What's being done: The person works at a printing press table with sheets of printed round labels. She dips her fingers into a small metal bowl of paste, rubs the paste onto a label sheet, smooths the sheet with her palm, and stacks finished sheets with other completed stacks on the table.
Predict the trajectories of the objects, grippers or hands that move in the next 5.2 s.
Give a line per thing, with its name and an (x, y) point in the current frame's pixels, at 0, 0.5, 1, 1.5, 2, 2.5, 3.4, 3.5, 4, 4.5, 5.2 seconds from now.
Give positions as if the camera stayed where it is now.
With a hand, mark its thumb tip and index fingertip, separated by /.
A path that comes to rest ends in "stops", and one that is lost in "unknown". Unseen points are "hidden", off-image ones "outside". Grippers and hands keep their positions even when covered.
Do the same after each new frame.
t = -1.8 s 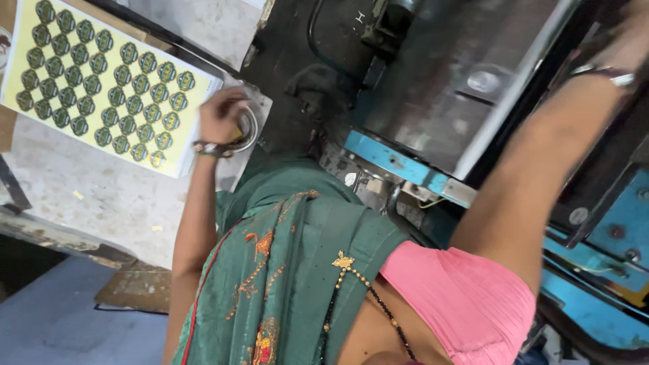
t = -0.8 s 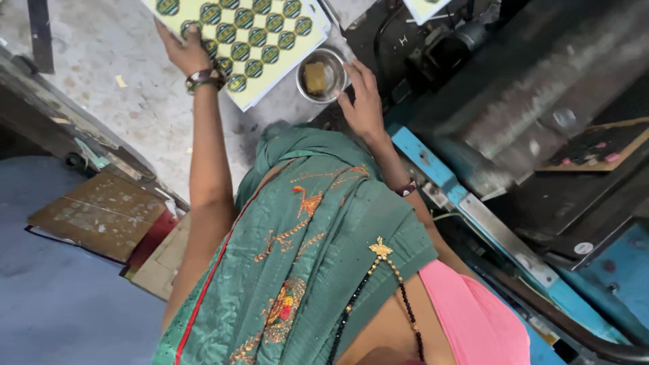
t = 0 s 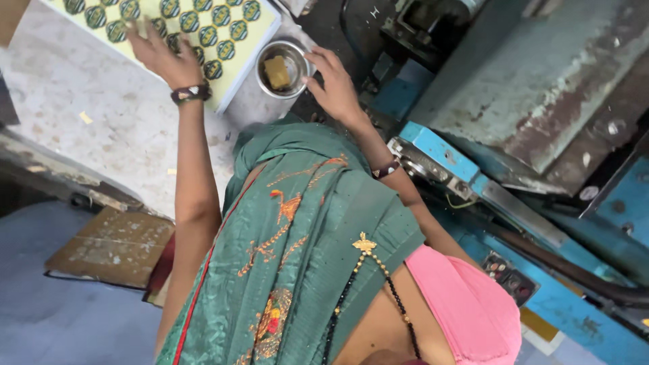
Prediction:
yellow sheet of round labels: (167, 20) (156, 0) (156, 0) (156, 0) (156, 0) (156, 0) hidden hidden hidden hidden hidden
yellow sheet of round labels: hidden hidden hidden hidden hidden hidden (188, 41) (185, 35) (138, 26) (125, 29) (125, 29)
left hand: (180, 33)/(137, 7) (226, 55)/(188, 12) (220, 55)/(181, 10) (215, 57)/(178, 12) (301, 44)/(298, 19) (349, 53)/(350, 43) (145, 39)/(86, 29) (143, 35)/(82, 27) (135, 29)/(70, 21) (334, 45)/(331, 23) (185, 19)/(156, 5)
right hand: (305, 81)/(307, 55) (307, 79)/(310, 55) (299, 90)/(303, 67) (316, 86)/(321, 64) unknown

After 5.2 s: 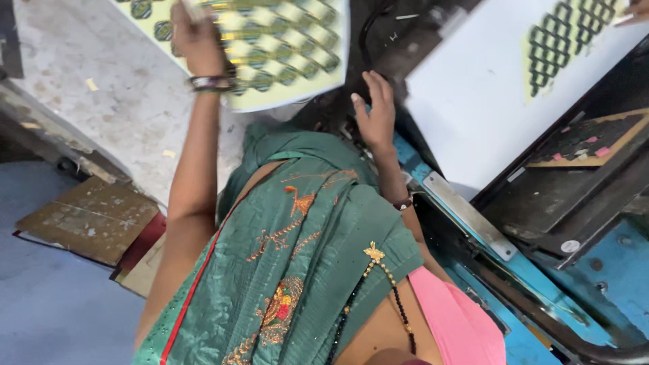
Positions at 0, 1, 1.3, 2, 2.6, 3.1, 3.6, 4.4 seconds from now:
yellow sheet of round labels: (269, 35) (177, 1) (194, 11) (194, 11) hidden hidden hidden hidden
yellow sheet of round labels: (570, 39) hidden hidden (354, 26) (200, 37) (179, 3) outside hidden
yellow sheet of round labels: hidden hidden hidden (558, 14) hidden hidden hidden (215, 37)
left hand: (210, 11)/outside (134, 4)/outside (205, 2)/outside (321, 13)/outside (143, 10)/outside outside (339, 52)/(342, 38) (164, 10)/outside
right hand: (355, 96)/(365, 73) (539, 83)/(554, 64) (631, 97)/outside (348, 107)/(361, 81) (311, 107)/(316, 83) unknown

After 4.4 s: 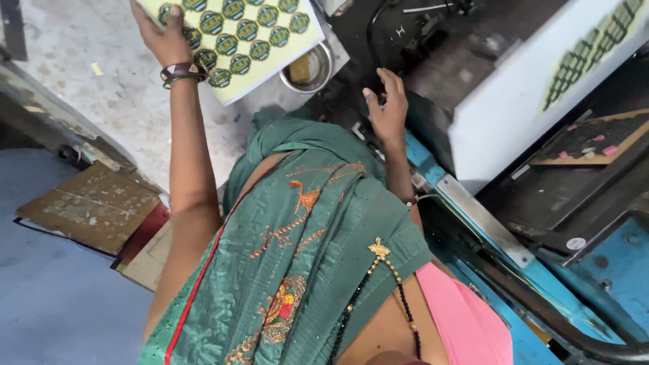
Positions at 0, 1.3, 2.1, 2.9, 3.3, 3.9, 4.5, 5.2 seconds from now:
yellow sheet of round labels: (228, 22) outside hidden hidden hidden hidden hidden hidden
yellow sheet of round labels: (593, 51) hidden (222, 22) outside outside outside hidden hidden
yellow sheet of round labels: hidden hidden (603, 48) hidden hidden (401, 30) (222, 9) outside
left hand: outside (375, 56)/(379, 42) (173, 1)/outside outside (328, 19)/outside outside outside outside
right hand: (366, 91)/(379, 68) (628, 88)/(639, 86) (339, 83)/(348, 58) unknown

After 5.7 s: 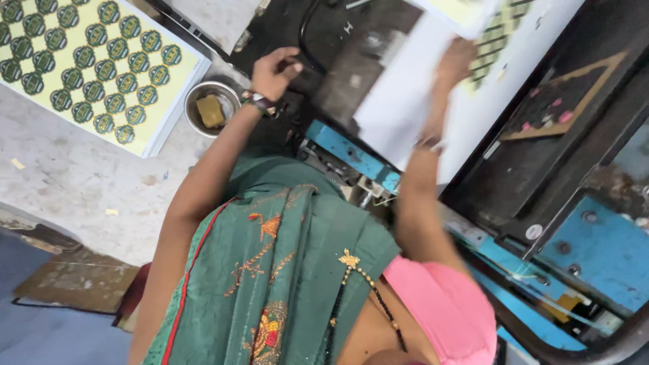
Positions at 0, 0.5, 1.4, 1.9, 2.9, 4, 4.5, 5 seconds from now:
yellow sheet of round labels: (497, 35) (187, 65) (75, 60) (75, 52) hidden hidden hidden hidden
yellow sheet of round labels: hidden (480, 9) hidden hidden (45, 107) (63, 71) stops
yellow sheet of round labels: hidden hidden hidden hidden hidden hidden (323, 50) (112, 76)
left hand: (299, 65)/(296, 47) (127, 55)/(94, 43) (48, 80)/(3, 84) (258, 79)/(256, 63) (52, 83)/(9, 82) (271, 70)/(271, 51) (278, 27)/(267, 7) (64, 92)/(20, 86)
right hand: (442, 40)/(454, 30) (288, 111)/(295, 85) (464, 40)/(463, 42) (610, 53)/(627, 49) (254, 116)/(255, 86) unknown

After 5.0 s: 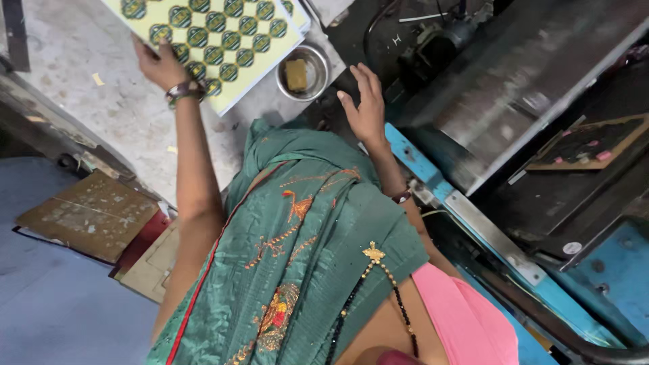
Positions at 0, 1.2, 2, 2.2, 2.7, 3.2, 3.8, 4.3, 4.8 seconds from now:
yellow sheet of round labels: (203, 25) (199, 26) outside outside outside stops
left hand: (159, 29)/(122, 12) (177, 14)/(121, 5) (161, 12)/outside (163, 13)/(107, 1) (170, 17)/(113, 1) (211, 46)/(167, 21) (228, 59)/(194, 32) stops
right hand: (342, 93)/(354, 66) (311, 95)/(314, 70) (238, 81)/(245, 44) (239, 81)/(243, 41) (246, 81)/(241, 35) (250, 81)/(241, 37) (258, 75)/(243, 37) stops

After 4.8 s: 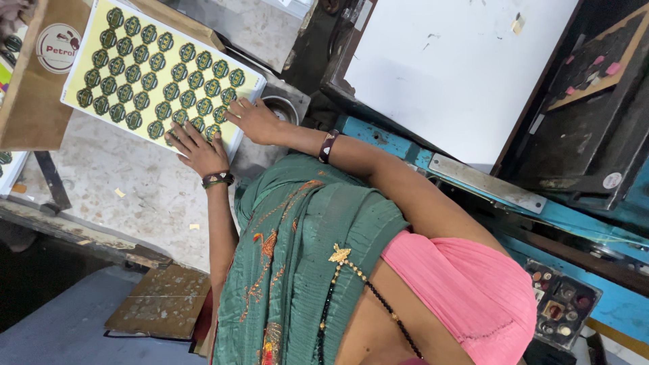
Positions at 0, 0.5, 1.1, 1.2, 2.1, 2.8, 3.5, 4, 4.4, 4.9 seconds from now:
left hand: (218, 132)/(185, 122) (218, 131)/(184, 121) (225, 146)/(186, 121) (224, 147)/(187, 121) (219, 145)/(191, 121) (216, 145)/(192, 125) (216, 146)/(192, 125) (216, 147)/(192, 125) (217, 146)/(195, 129) (214, 146)/(194, 131)

